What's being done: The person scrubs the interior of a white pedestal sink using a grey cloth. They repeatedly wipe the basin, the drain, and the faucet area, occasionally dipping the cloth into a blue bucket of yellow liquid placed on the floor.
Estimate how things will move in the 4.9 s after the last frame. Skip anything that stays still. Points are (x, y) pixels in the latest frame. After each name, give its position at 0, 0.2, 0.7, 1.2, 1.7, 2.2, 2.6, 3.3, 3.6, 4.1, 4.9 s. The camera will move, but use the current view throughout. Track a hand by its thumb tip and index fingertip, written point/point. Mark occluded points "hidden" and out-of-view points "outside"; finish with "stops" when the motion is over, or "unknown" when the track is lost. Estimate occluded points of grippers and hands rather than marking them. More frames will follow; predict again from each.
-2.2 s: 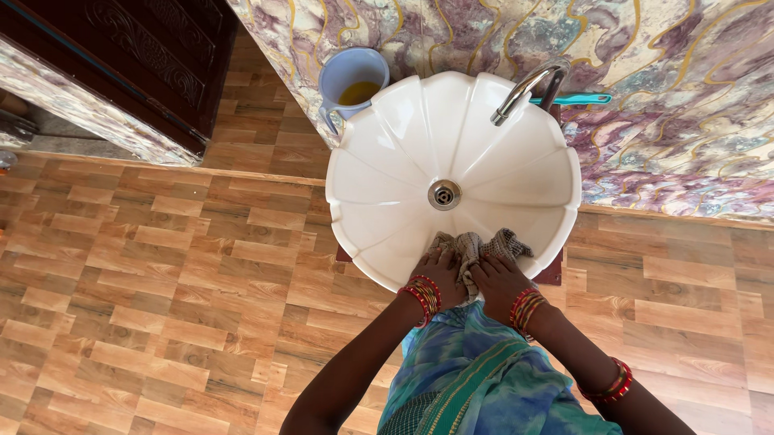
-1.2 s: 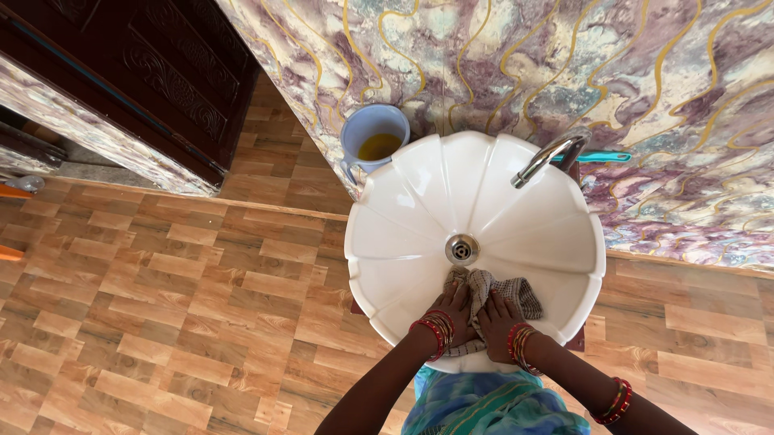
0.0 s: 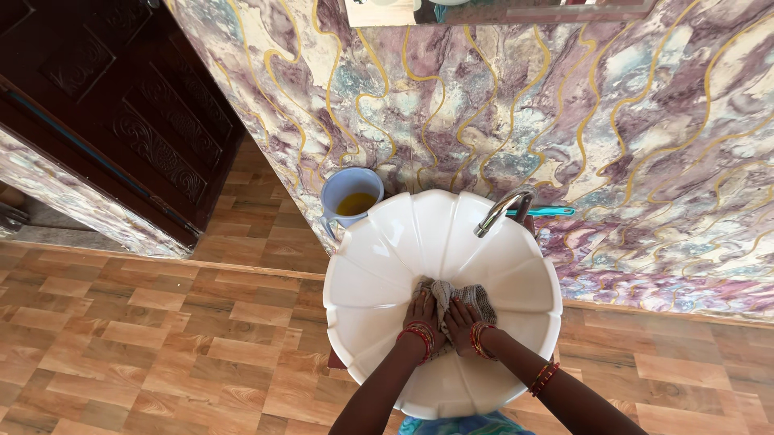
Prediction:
grey checked cloth: (450, 308) (449, 318) (439, 357) (414, 383) (405, 373) (407, 348) (412, 332) (419, 309) (422, 313) (440, 343) (472, 359)
left hand: (444, 333)/(434, 298) (445, 348)/(434, 311) (437, 386)/(422, 355) (390, 399)/(393, 372) (384, 370)/(371, 351) (391, 351)/(382, 327) (394, 346)/(391, 315) (412, 325)/(405, 291) (411, 332)/(406, 301) (431, 369)/(426, 337) (460, 385)/(452, 357)
right hand: (460, 342)/(447, 312) (462, 354)/(447, 324) (461, 391)/(440, 368) (445, 433)/(410, 395) (433, 414)/(396, 378) (425, 379)/(404, 360) (435, 355)/(402, 345) (432, 345)/(415, 320) (437, 347)/(419, 326) (469, 376)/(441, 360) (515, 393)/(477, 369)

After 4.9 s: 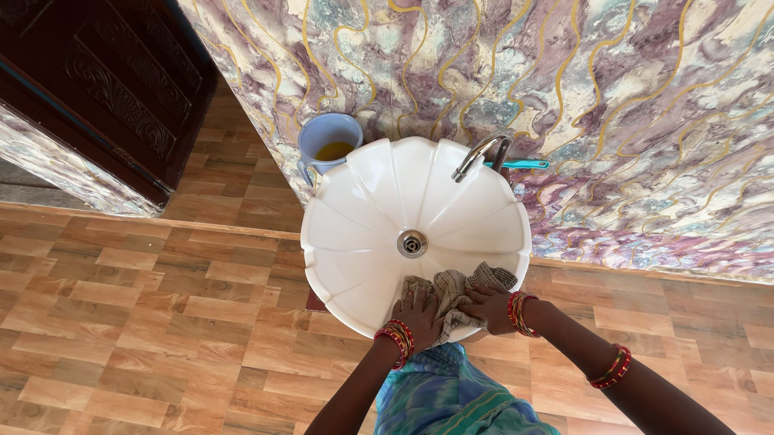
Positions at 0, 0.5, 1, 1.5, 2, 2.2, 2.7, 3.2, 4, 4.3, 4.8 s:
grey checked cloth: (453, 297) (451, 292) (444, 285) (433, 265) (434, 256) (434, 256) (462, 272) (503, 273) (480, 249) (463, 239) (438, 225)
left hand: (442, 320)/(434, 297) (441, 314)/(436, 289) (438, 307)/(429, 276) (431, 286)/(422, 257) (433, 280)/(423, 253) (434, 276)/(425, 248) (456, 291)/(452, 259) (503, 303)/(491, 274) (483, 281)/(468, 256) (470, 270)/(452, 249) (447, 254)/(426, 238)
right hand: (492, 325)/(457, 307) (469, 320)/(450, 301) (461, 310)/(442, 299) (454, 294)/(435, 271) (452, 283)/(437, 266) (450, 281)/(435, 260) (483, 300)/(462, 284) (537, 291)/(506, 263) (481, 258)/(472, 226) (463, 252)/(454, 222) (437, 245)/(424, 215)

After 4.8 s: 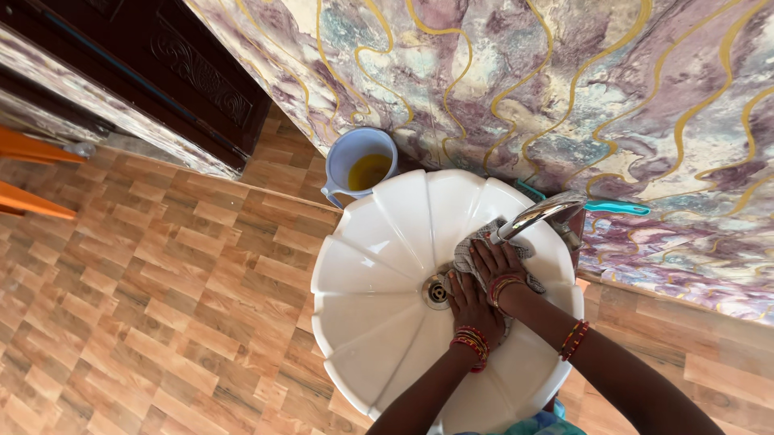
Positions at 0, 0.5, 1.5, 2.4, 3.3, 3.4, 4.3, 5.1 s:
grey checked cloth: (491, 266) (469, 245) (455, 211) (458, 218) (444, 265) (440, 264) (420, 215) (447, 257)
left hand: (496, 308)/(473, 280) (481, 281)/(454, 255) (460, 241)/(443, 214) (457, 241)/(439, 214) (444, 287)/(415, 258) (443, 287)/(411, 256) (424, 236)/(402, 206) (447, 286)/(426, 257)
right hand: (487, 290)/(475, 249) (473, 259)/(457, 228) (454, 221)/(457, 192) (465, 241)/(464, 212) (460, 300)/(447, 262) (457, 292)/(441, 257) (434, 228)/(431, 208) (458, 290)/(450, 253)

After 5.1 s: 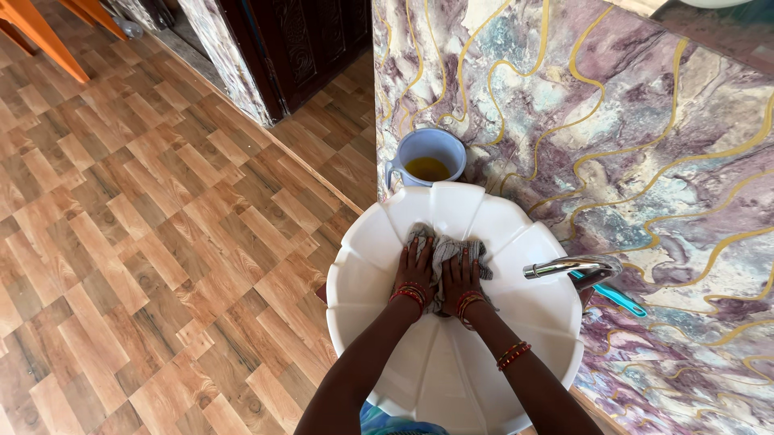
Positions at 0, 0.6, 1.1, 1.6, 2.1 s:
grey checked cloth: (445, 260) (420, 323) (382, 317) (372, 274) (373, 249)
left hand: (434, 283)/(429, 250) (410, 344)/(412, 306) (373, 333)/(367, 292) (362, 285)/(343, 245) (368, 250)/(350, 206)
right hand: (438, 293)/(448, 259) (421, 358)/(416, 326) (390, 358)/(376, 323) (378, 319)/(374, 278) (368, 287)/(379, 251)

